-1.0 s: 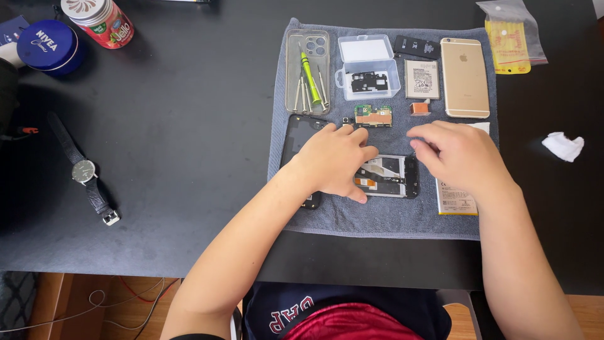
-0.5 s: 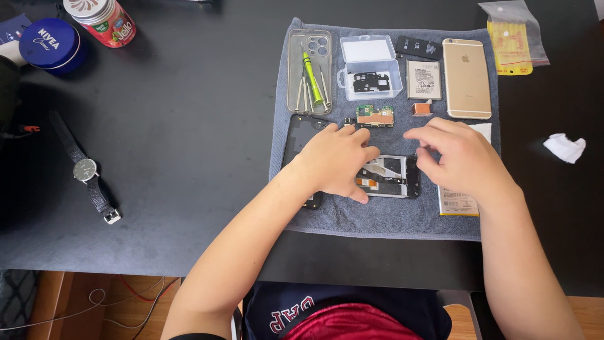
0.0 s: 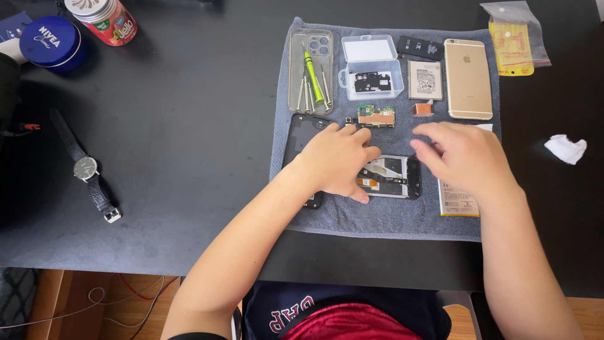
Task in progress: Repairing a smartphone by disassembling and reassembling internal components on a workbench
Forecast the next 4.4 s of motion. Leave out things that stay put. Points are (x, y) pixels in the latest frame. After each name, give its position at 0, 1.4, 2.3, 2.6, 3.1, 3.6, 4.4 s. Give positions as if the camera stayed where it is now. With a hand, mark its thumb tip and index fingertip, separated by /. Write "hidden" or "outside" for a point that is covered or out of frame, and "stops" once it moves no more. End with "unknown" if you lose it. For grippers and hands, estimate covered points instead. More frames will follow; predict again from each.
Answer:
left hand: (366, 203)/(371, 158) (365, 202)/(371, 157) (385, 157)/(385, 158) (390, 159)/(391, 169) (387, 162)/(392, 165) (400, 154)/(399, 158) (402, 161)/(396, 156)
right hand: (418, 144)/(417, 134) (426, 143)/(417, 133) (447, 137)/(433, 123) stops

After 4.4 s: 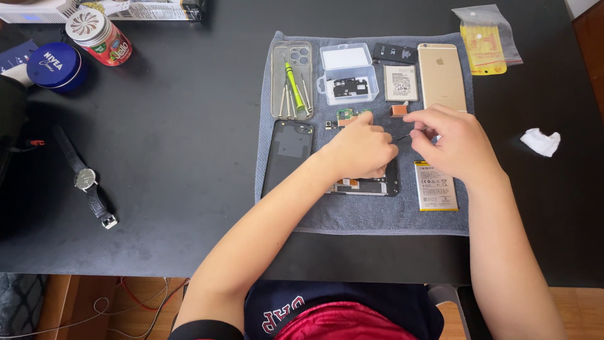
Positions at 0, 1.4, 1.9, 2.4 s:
left hand: (382, 161)/(376, 157) (365, 146)/(366, 131) (358, 203)/(356, 155) (358, 202)/(356, 157)
right hand: (418, 132)/(405, 123) (413, 137)/(402, 124) (408, 145)/(403, 140) (407, 145)/(400, 138)

